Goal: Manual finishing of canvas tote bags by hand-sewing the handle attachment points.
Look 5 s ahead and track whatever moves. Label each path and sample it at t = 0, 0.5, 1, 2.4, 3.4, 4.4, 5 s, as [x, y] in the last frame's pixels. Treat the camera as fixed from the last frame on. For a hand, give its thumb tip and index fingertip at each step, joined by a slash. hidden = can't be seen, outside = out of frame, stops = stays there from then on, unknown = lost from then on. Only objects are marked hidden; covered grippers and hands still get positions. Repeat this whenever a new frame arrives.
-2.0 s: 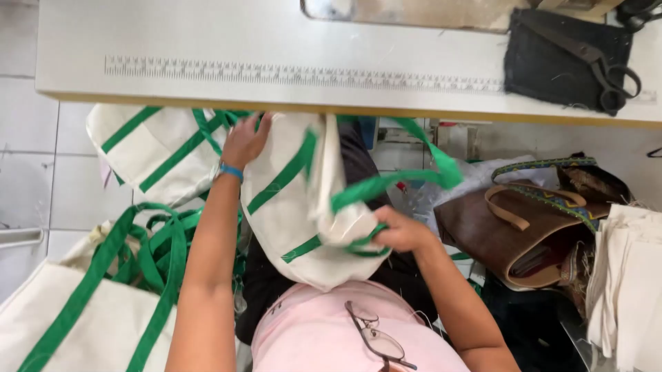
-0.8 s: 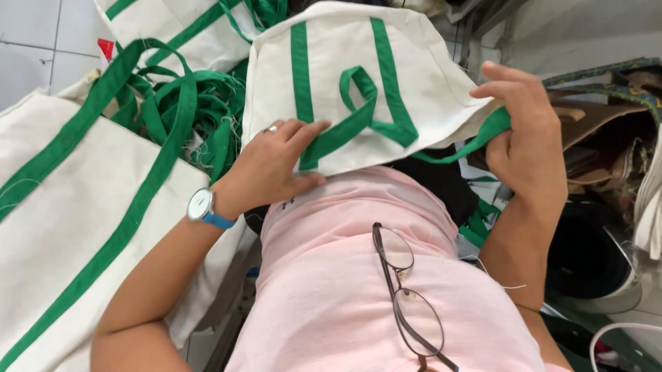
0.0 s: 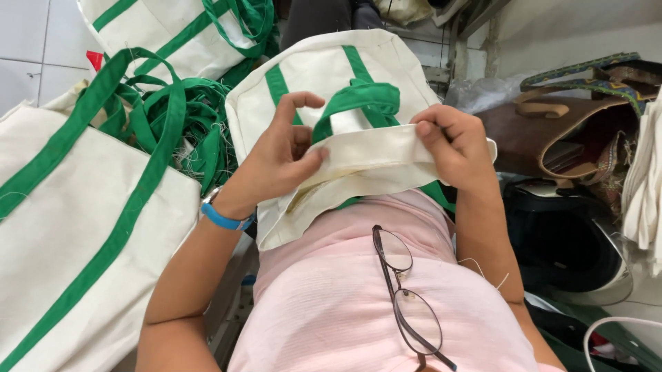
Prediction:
cream canvas tote bag with green handles: [346, 129] [324, 123] [317, 118] [305, 123] [305, 123] [312, 126] [311, 126]
left hand: [320, 152]/[318, 107] [301, 143]/[313, 166] [318, 174]/[327, 177] [314, 196]/[319, 196] [321, 198]/[325, 200] [315, 166]/[329, 165] [319, 166]/[327, 171]
right hand: [421, 119]/[409, 128] [381, 134]/[374, 127] [337, 164]/[336, 156] [341, 184]/[344, 173] [381, 170]/[379, 165] [331, 157]/[335, 160] [344, 149]/[340, 152]

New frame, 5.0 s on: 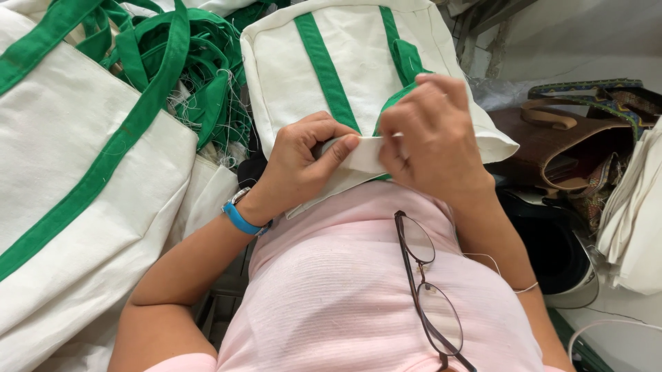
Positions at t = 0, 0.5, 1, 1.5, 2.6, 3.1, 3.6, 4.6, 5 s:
cream canvas tote bag with green handles: [357, 93] [357, 92] [357, 92] [356, 93] [385, 76] [425, 15] outside outside outside
black-handled scissors: hidden hidden hidden hidden hidden outside outside [505, 13] [493, 13]
left hand: [356, 139]/[360, 146] [355, 136]/[365, 141] [346, 124]/[356, 134] [353, 131]/[361, 140] [376, 75]/[374, 83] outside outside outside outside
right hand: [389, 125]/[385, 127] [370, 133]/[373, 130] [414, 129]/[406, 125] [375, 137]/[379, 139] [448, 74]/[455, 68] outside outside outside outside

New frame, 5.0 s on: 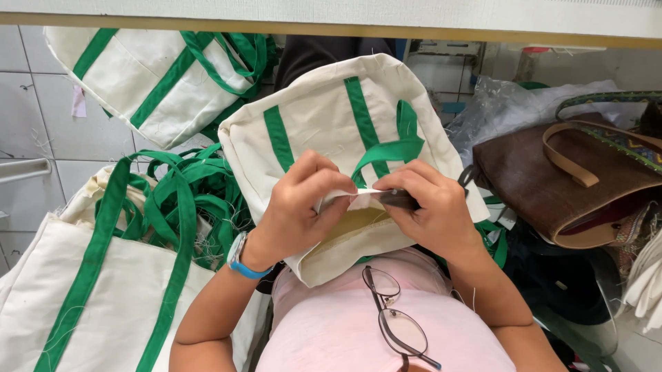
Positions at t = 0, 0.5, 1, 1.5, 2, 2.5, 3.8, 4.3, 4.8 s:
cream canvas tote bag with green handles: [341, 160] [331, 160] [328, 163] [323, 163] [322, 162] [319, 162] [322, 164] [338, 169] [343, 172]
black-handled scissors: [429, 194] [431, 205] [416, 207] [422, 209] [402, 209] [418, 207] [469, 197] hidden hidden
left hand: [351, 191]/[358, 188] [352, 218]/[354, 224] [348, 232]/[349, 234] [344, 237]/[344, 237] [346, 239]/[347, 243] [338, 240]/[342, 245] [322, 216]/[331, 218] [342, 211]/[343, 215] [358, 222]/[348, 237]
right hand: [378, 189]/[376, 184] [379, 202]/[378, 198] [356, 208]/[356, 214] [378, 205]/[378, 205] [370, 216]/[368, 219] [361, 215]/[360, 219] [455, 177]/[448, 177] unknown

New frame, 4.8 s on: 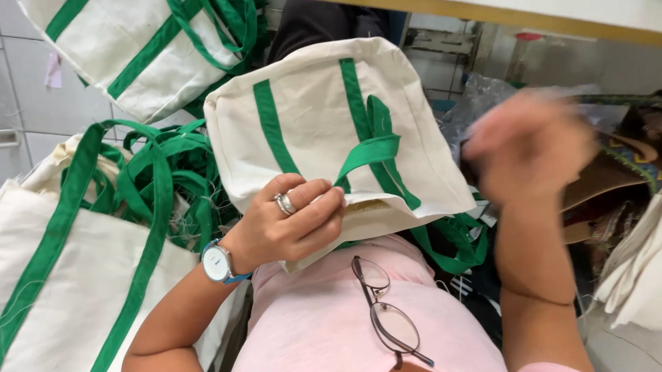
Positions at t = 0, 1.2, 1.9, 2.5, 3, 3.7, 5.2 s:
cream canvas tote bag with green handles: [331, 145] [318, 267] [331, 267] [321, 270] [318, 267] [319, 260] [316, 291]
left hand: [343, 197]/[332, 213] [305, 330]/[317, 314] [331, 303]/[339, 292] [329, 292]/[334, 279] [325, 290]/[330, 280] [326, 282]/[329, 274] [328, 346]/[326, 332]
right hand: [517, 111]/[503, 124] [360, 289]/[351, 291] [365, 284]/[362, 283] [338, 305]/[339, 305] [355, 295]/[350, 297] [342, 289]/[342, 293] [347, 330]/[344, 328]

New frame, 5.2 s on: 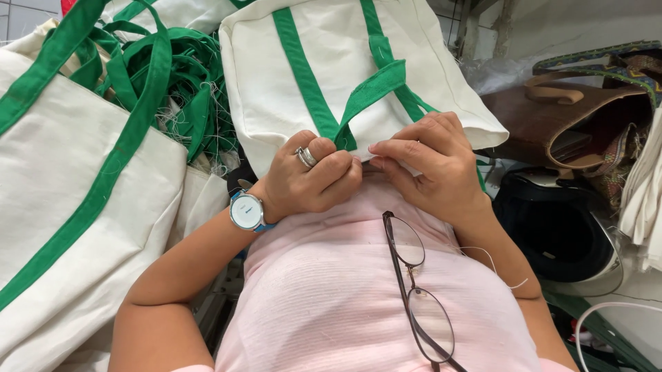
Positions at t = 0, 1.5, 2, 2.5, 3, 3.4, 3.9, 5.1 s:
left hand: [357, 160]/[349, 168] [354, 164]/[354, 162] [358, 163]/[356, 163] [355, 156]/[352, 162] [371, 140]/[377, 137] [368, 135]/[377, 132] [370, 135]/[369, 144] [361, 129]/[370, 133]
right hand: [378, 149]/[375, 146] [420, 136]/[414, 135] [387, 145]/[386, 152] [414, 134]/[418, 132] [414, 130]/[411, 131] [390, 126]/[390, 123] [381, 109]/[387, 132] [407, 116]/[406, 113]

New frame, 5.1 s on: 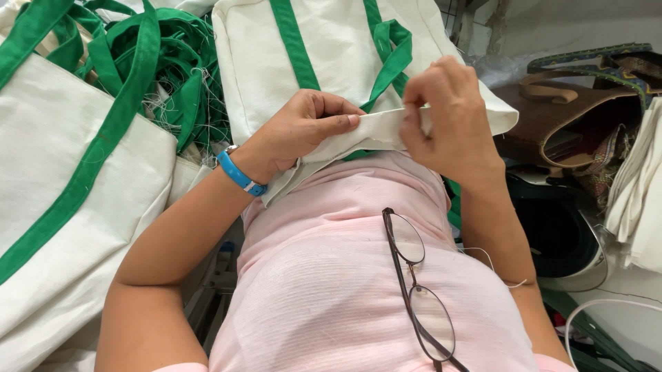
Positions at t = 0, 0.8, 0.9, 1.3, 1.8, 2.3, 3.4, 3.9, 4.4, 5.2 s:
left hand: [361, 120]/[370, 125] [363, 118]/[369, 122] [363, 118]/[370, 125] [365, 118]/[372, 124] [363, 119]/[370, 126] [365, 122]/[372, 128] [387, 127]/[373, 126] [376, 141]/[375, 148] [378, 151]/[369, 151] [384, 148]/[371, 150]
right hand: [410, 108]/[409, 105] [405, 109]/[398, 117] [405, 104]/[401, 107] [394, 106]/[394, 112] [384, 116]/[384, 108] [396, 114]/[388, 128] [417, 110]/[420, 115] [401, 150]/[411, 122] [401, 133]/[402, 141] [397, 134]/[401, 136]

